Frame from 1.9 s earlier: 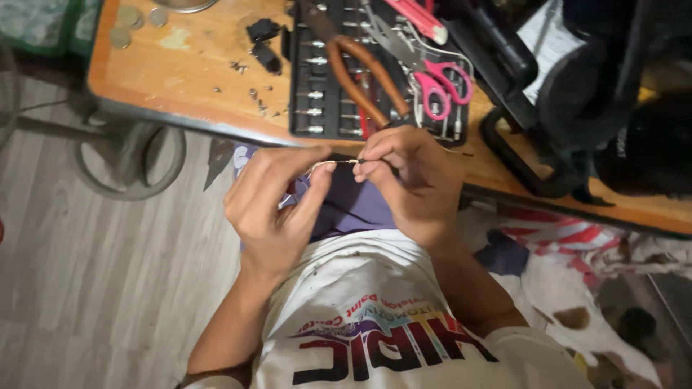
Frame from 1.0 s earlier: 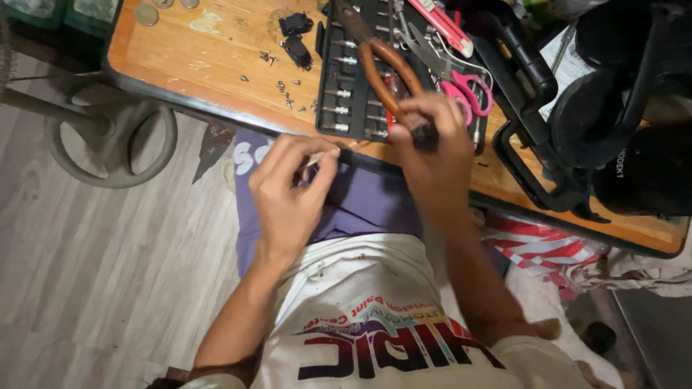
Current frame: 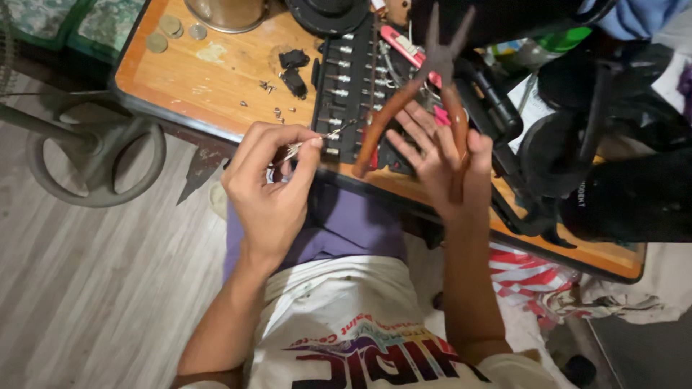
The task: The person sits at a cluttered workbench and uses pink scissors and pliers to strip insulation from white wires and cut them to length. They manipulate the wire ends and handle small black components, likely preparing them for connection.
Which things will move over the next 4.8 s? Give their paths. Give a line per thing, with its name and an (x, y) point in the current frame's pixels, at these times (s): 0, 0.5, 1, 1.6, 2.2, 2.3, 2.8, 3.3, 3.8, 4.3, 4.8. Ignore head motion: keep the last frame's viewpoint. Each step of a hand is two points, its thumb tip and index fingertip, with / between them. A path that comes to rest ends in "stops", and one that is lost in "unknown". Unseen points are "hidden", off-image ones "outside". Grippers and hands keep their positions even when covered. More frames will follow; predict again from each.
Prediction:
orange-handled pliers: (432, 91) (422, 140) (413, 153) (407, 158) (390, 166) (389, 169) (381, 184) stops
bundle of thin white wire: (298, 147) (318, 147) (328, 143) (328, 144) (315, 138) (320, 142) (315, 139) (321, 143) (325, 148) (332, 159) hidden
left hand: (313, 138)/(308, 135) (327, 141)/(320, 138) (342, 137)/(339, 128) (341, 134)/(337, 126) (329, 126)/(321, 123) (332, 128)/(325, 126) (330, 129)/(323, 125) (337, 135)/(330, 133) (339, 139)/(331, 135) (345, 146)/(337, 142) (343, 148)/(337, 144)
right hand: (470, 134)/(436, 95) (459, 166)/(419, 166) (457, 179)/(412, 200) (452, 184)/(410, 215) (430, 191)/(370, 166) (426, 197)/(366, 164) (409, 217)/(361, 176) (407, 218)/(360, 188) (411, 220)/(361, 188) (404, 226)/(362, 202) (405, 211)/(362, 183)

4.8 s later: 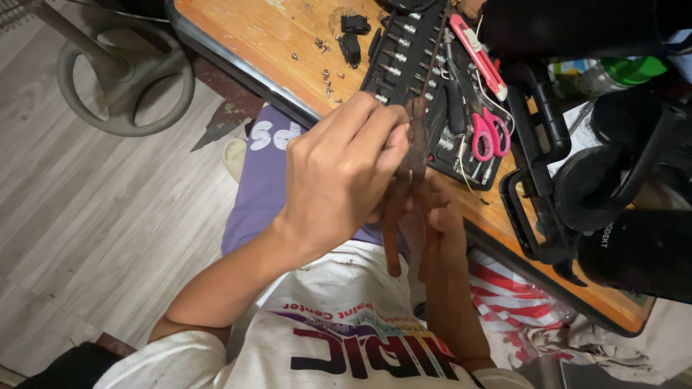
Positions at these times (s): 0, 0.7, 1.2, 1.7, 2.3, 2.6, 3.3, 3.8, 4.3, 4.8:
orange-handled pliers: (411, 182) (410, 183) (407, 184) (402, 180) (404, 181) (400, 180) (434, 215) (404, 236) (405, 231) (405, 223)
bundle of thin white wire: hidden hidden hidden hidden hidden hidden (390, 206) (404, 186) (390, 184) (401, 183)
left hand: (402, 129)/(398, 123) (403, 130)/(396, 123) (401, 132)/(397, 123) (396, 136)/(392, 127) (408, 150)/(406, 142) (403, 150)/(402, 146) (415, 212)/(417, 205) (413, 183)/(415, 176) (409, 185)/(410, 179) (414, 188)/(411, 173)
right hand: (436, 214)/(396, 173) (437, 208)/(401, 183) (430, 211)/(406, 188) (405, 195)/(398, 183) (372, 194)/(373, 194) (377, 194)/(379, 183) (430, 206)/(448, 184) (395, 264)/(382, 267) (379, 253)/(378, 255) (375, 248)/(379, 234)

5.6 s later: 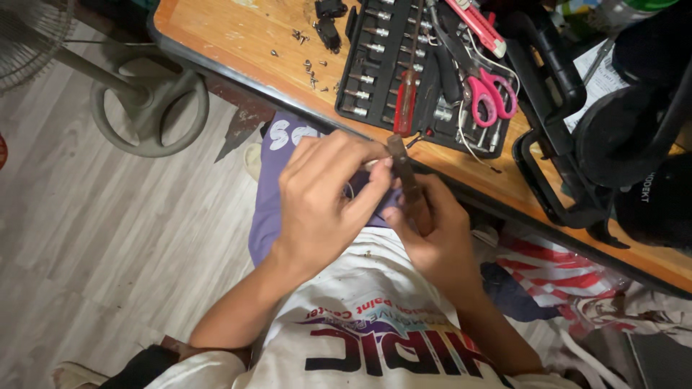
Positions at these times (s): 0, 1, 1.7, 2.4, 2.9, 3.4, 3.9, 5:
orange-handled pliers: (410, 189) (399, 196) (393, 189) (394, 190) (395, 194) (393, 197) (407, 111) (380, 32)
bundle of thin white wire: (371, 164) (344, 170) hidden hidden hidden hidden (289, 157) (334, 149)
left hand: (387, 162)/(381, 158) (362, 158)/(362, 153) (359, 154)/(357, 152) (359, 155)/(354, 155) (371, 159)/(364, 159) (369, 158)/(364, 157) (304, 140)/(301, 139) (349, 135)/(346, 133)
right hand: (385, 212)/(396, 182) (408, 226)/(375, 201) (400, 217)/(379, 204) (394, 216)/(383, 208) (384, 216)/(382, 214) (383, 221)/(378, 212) (400, 160)/(412, 151) (448, 87)/(460, 78)

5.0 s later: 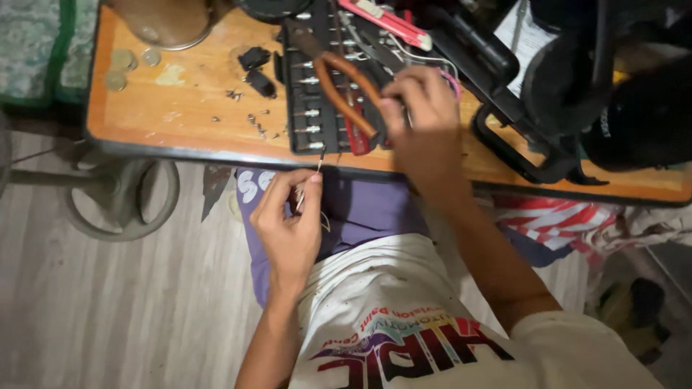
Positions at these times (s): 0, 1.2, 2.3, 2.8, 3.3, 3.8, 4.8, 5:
pink scissors: (416, 65) (397, 88) (391, 195) (366, 195) (424, 97) (411, 93) (407, 99) (407, 99)
bundle of thin white wire: (303, 194) (331, 199) (257, 209) (253, 208) (286, 198) (296, 207) (320, 203) (317, 206)
left hand: (312, 178)/(309, 177) (342, 181)/(339, 178) (276, 183)/(273, 181) (270, 181)/(267, 181) (302, 183)/(298, 182) (311, 190)/(310, 186) (335, 194)/(332, 190) (332, 192)/(329, 191)
right hand: (387, 103)/(394, 92) (419, 107)/(411, 79) (415, 232)/(373, 212) (393, 232)/(349, 212) (438, 119)/(440, 86) (435, 105)/(423, 82) (365, 174)/(370, 168) (356, 179)/(364, 173)

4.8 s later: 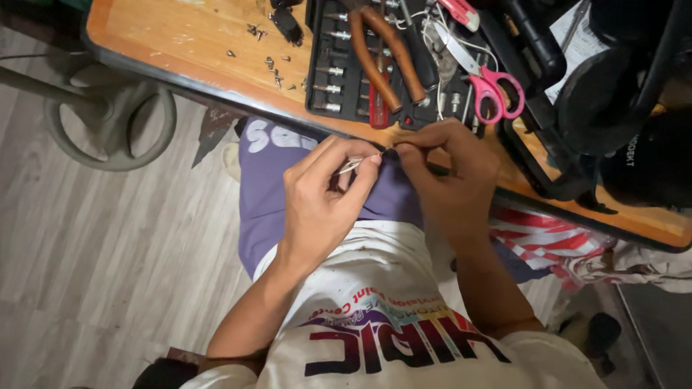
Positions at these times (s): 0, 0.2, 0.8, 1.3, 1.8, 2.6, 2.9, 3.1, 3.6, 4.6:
bundle of thin white wire: (351, 165) (349, 167) (349, 169) (349, 164) (351, 157) (361, 185) (356, 173) (367, 186) (364, 179) (343, 173)
left hand: (373, 158)/(370, 154) (370, 156)/(368, 154) (370, 170)/(372, 166) (367, 166)/(365, 157) (363, 155)/(359, 148) (376, 188)/(381, 182) (375, 173)/(375, 167) (382, 190)/(383, 181) (381, 183)/(382, 174) (368, 172)/(368, 168)
right hand: (404, 146)/(412, 141) (396, 149)/(407, 144) (399, 158)/(394, 157) (394, 157)/(395, 149) (379, 170)/(386, 161) (391, 169)/(392, 169) (391, 183)/(399, 179) (391, 165)/(397, 167) (400, 162)/(405, 159) (389, 160)/(392, 142)

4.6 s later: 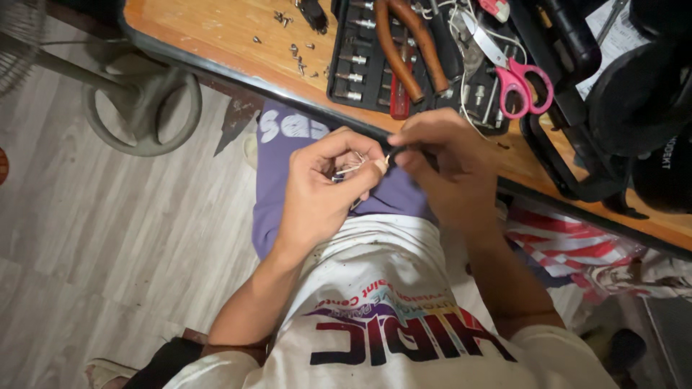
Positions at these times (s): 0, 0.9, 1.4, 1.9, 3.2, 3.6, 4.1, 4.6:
bundle of thin white wire: (355, 166) (367, 178) (363, 174) (364, 177) (365, 176) (369, 181) (376, 191) (374, 182)
left hand: (380, 166)/(380, 162) (388, 178)/(389, 171) (387, 177)/(388, 172) (388, 184)/(389, 178) (384, 176)/(385, 169) (390, 180)/(394, 171) (393, 190)/(396, 184) (387, 183)/(389, 172)
right hand: (401, 155)/(405, 137) (407, 158)/(393, 164) (403, 156)/(403, 153) (405, 167)/(401, 171) (410, 169)/(420, 180) (410, 191)/(419, 182) (417, 185)/(423, 176) (414, 170)/(421, 165)

